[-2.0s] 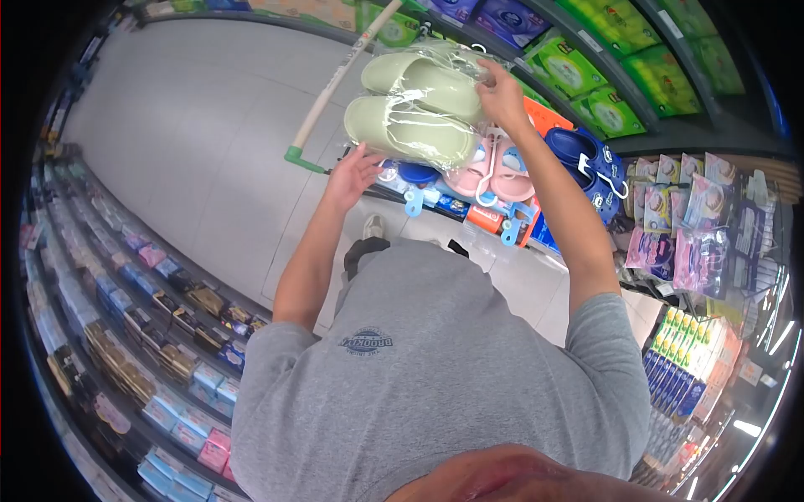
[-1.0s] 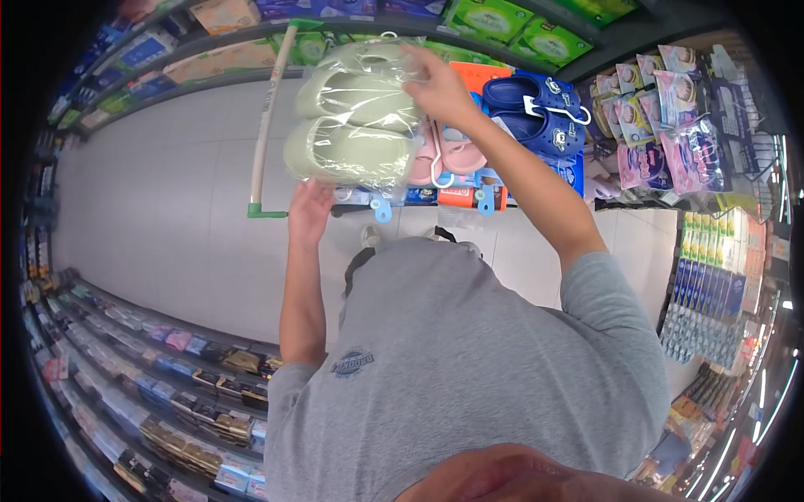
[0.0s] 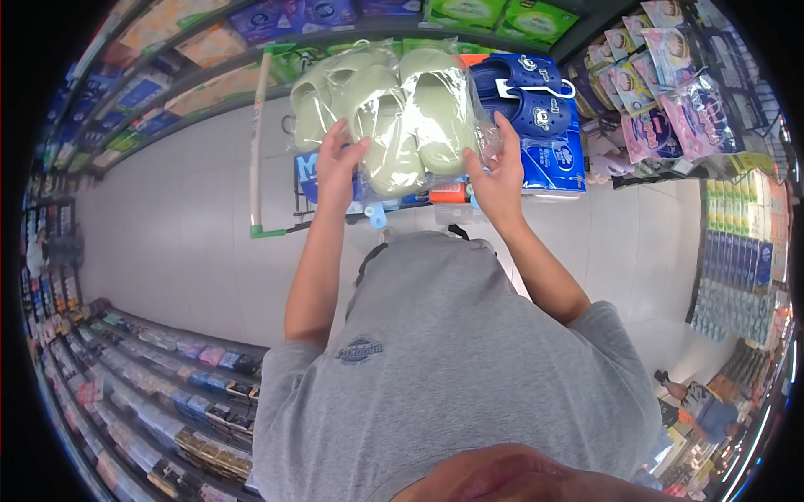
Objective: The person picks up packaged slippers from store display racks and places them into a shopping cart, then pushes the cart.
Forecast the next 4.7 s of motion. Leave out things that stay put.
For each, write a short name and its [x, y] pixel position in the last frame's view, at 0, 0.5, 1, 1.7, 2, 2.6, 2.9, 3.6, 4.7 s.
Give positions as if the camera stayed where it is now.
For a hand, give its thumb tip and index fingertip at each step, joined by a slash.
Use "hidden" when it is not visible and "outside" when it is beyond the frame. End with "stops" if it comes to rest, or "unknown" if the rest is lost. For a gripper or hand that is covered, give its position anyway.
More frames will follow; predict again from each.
pale green slippers in clear bag: [412, 122] [428, 120] [450, 115] [452, 118] [452, 120] [467, 117] stops
left hand: [360, 138]/[346, 124] [368, 126]/[362, 112] [408, 142]/[382, 114] [411, 147]/[386, 117] [390, 155]/[377, 135] [504, 223]/[513, 205] [543, 293]/[542, 280] [571, 253]/[567, 251] [721, 167]/[721, 159]
right hand: [464, 151]/[495, 115] [486, 153]/[519, 129] [519, 148]/[531, 123] [512, 153]/[527, 137] [509, 162]/[534, 146] [550, 220]/[559, 212] [521, 308]/[526, 312] [577, 335]/[573, 337] [721, 186]/[719, 180]

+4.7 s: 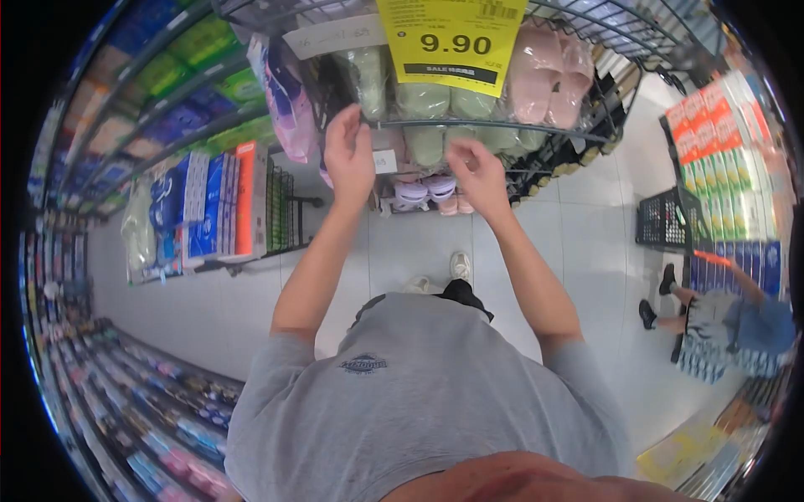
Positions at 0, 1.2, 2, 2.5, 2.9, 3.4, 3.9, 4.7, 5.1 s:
pale green slippers in clear bag: [383, 82] [369, 81] [373, 78] [395, 124] [371, 235] [236, 337] [205, 347] [129, 313] [127, 299]
left hand: [364, 127]/[356, 110] [355, 78]/[345, 94] [349, 103]/[357, 102] [364, 161]/[365, 141] [353, 296]/[344, 261] [264, 378]/[251, 362] [230, 383]/[224, 369] [147, 343]/[147, 336] [133, 325]/[132, 315]
right hand: [450, 157]/[455, 145] [426, 45]/[423, 38] [471, 38]/[458, 35] [458, 145]/[457, 113] [418, 267]/[414, 250] [269, 334]/[259, 315] [217, 336]/[216, 327] [135, 304]/[136, 297] [132, 303]/[133, 294]

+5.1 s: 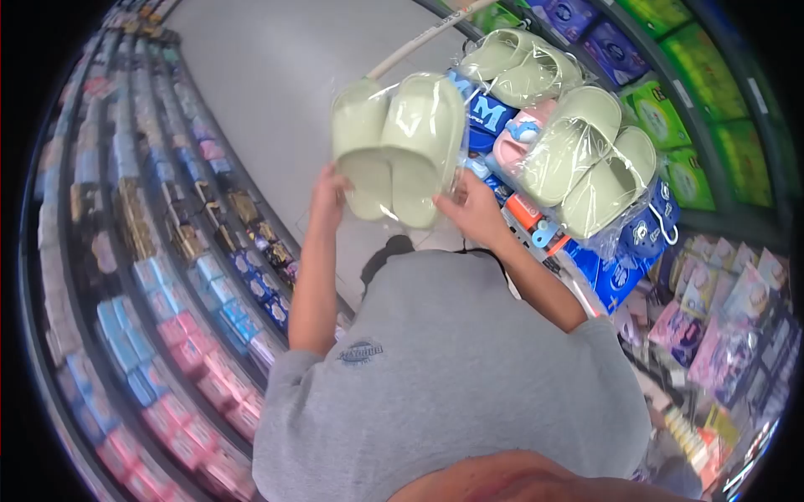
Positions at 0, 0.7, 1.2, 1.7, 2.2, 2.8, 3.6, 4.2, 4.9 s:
pale green slippers in clear bag: [397, 148] [469, 93] [469, 89] [466, 86] [463, 86] [469, 90] stops
shopping cart with green-trimmed handle: [546, 169] [546, 169] [546, 169] [546, 169] [546, 169] [546, 169] [534, 158] [538, 158] [530, 154]
left hand: [347, 186]/[350, 160] [417, 81]/[426, 77] [415, 83]/[426, 76] [418, 82]/[432, 74] [413, 86]/[429, 72] [405, 41]/[410, 33] [426, 54]/[422, 56] [429, 52]/[426, 55] [438, 27]/[435, 46]
right hand: [437, 197]/[444, 176] [469, 131]/[490, 125] [461, 137]/[493, 140] [462, 133]/[485, 140] [456, 139]/[478, 159] [403, 231]/[401, 245] [392, 241]/[390, 246] [388, 247]/[386, 251] [385, 279]/[383, 282]

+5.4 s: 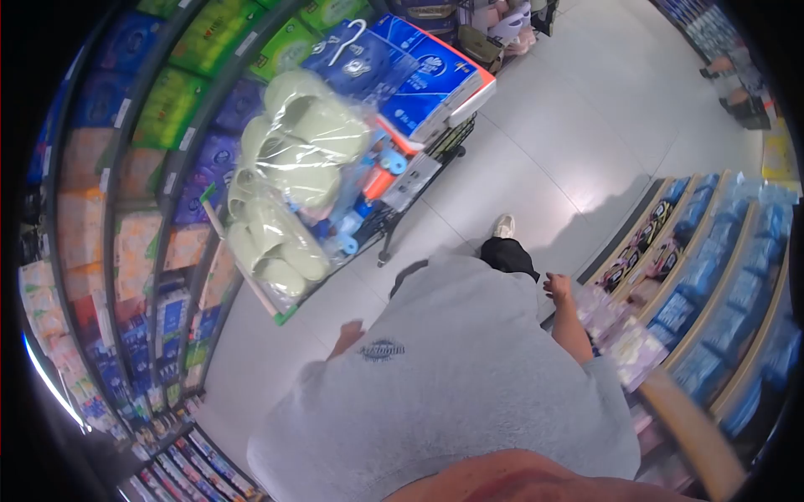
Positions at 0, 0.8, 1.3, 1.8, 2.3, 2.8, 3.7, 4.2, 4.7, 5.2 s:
blue-gray slippers in clear bag: hidden hidden hidden hidden hidden hidden hidden hidden outside [674, 6]
left hand: [364, 328]/[362, 319] [517, 126]/[511, 133] [628, 12]/[623, 14] outside/[599, 1] outside unknown
right hand: [546, 273]/[546, 276] [664, 131]/[661, 137] [670, 142]/[668, 141] [687, 33]/[686, 36] outside unknown

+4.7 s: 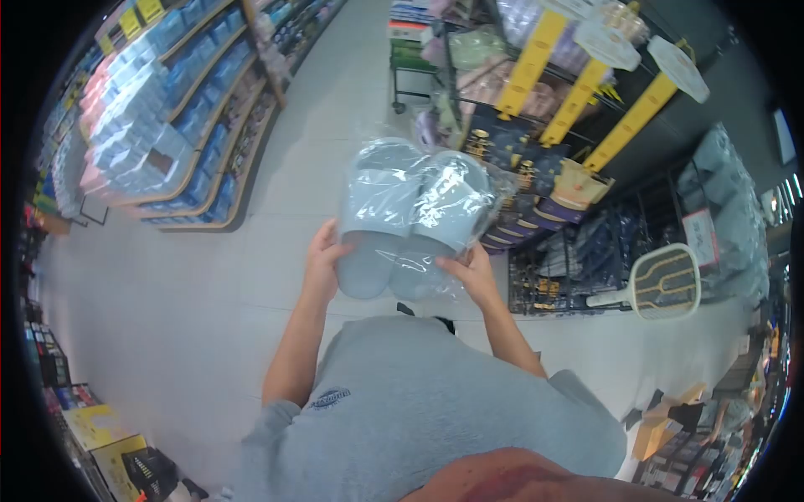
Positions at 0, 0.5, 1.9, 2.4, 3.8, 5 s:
blue-gray slippers in clear bag: [412, 220] [268, 165] [344, 19] outside outside outside
left hand: [350, 245]/[350, 217] [237, 190]/[240, 186] [321, 9]/[325, 12] outside outside outside
right hand: [442, 262]/[454, 232] [296, 170]/[305, 152] [348, 7]/[359, 9] outside outside outside

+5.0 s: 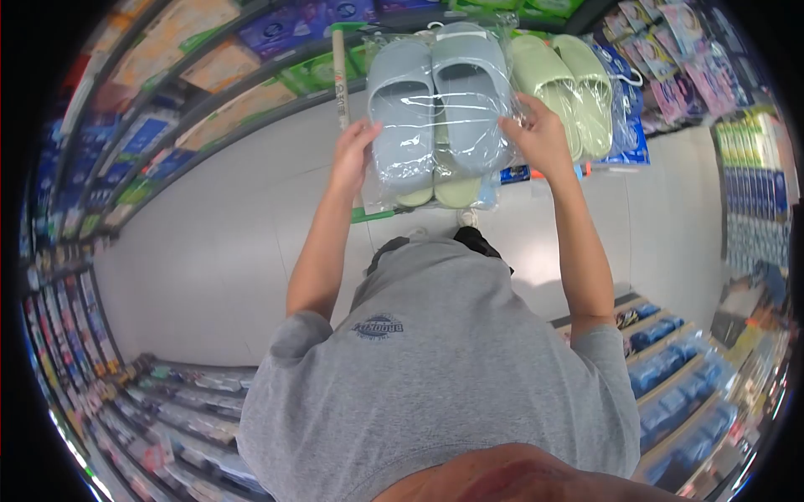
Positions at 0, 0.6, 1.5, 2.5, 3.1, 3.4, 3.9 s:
blue-gray slippers in clear bag: [440, 107] [439, 110] [453, 92] [453, 92] [453, 92] hidden hidden
left hand: [377, 125]/[380, 122] [386, 128]/[377, 119] [371, 134]/[356, 113] [671, 288]/[671, 282] [721, 217]/[718, 214] unknown
right hand: [504, 122]/[518, 100] [515, 115]/[526, 100] [563, 191]/[581, 187] [596, 332]/[592, 331] [667, 291]/[663, 291] [676, 286]/[672, 288] [708, 258]/[705, 260]

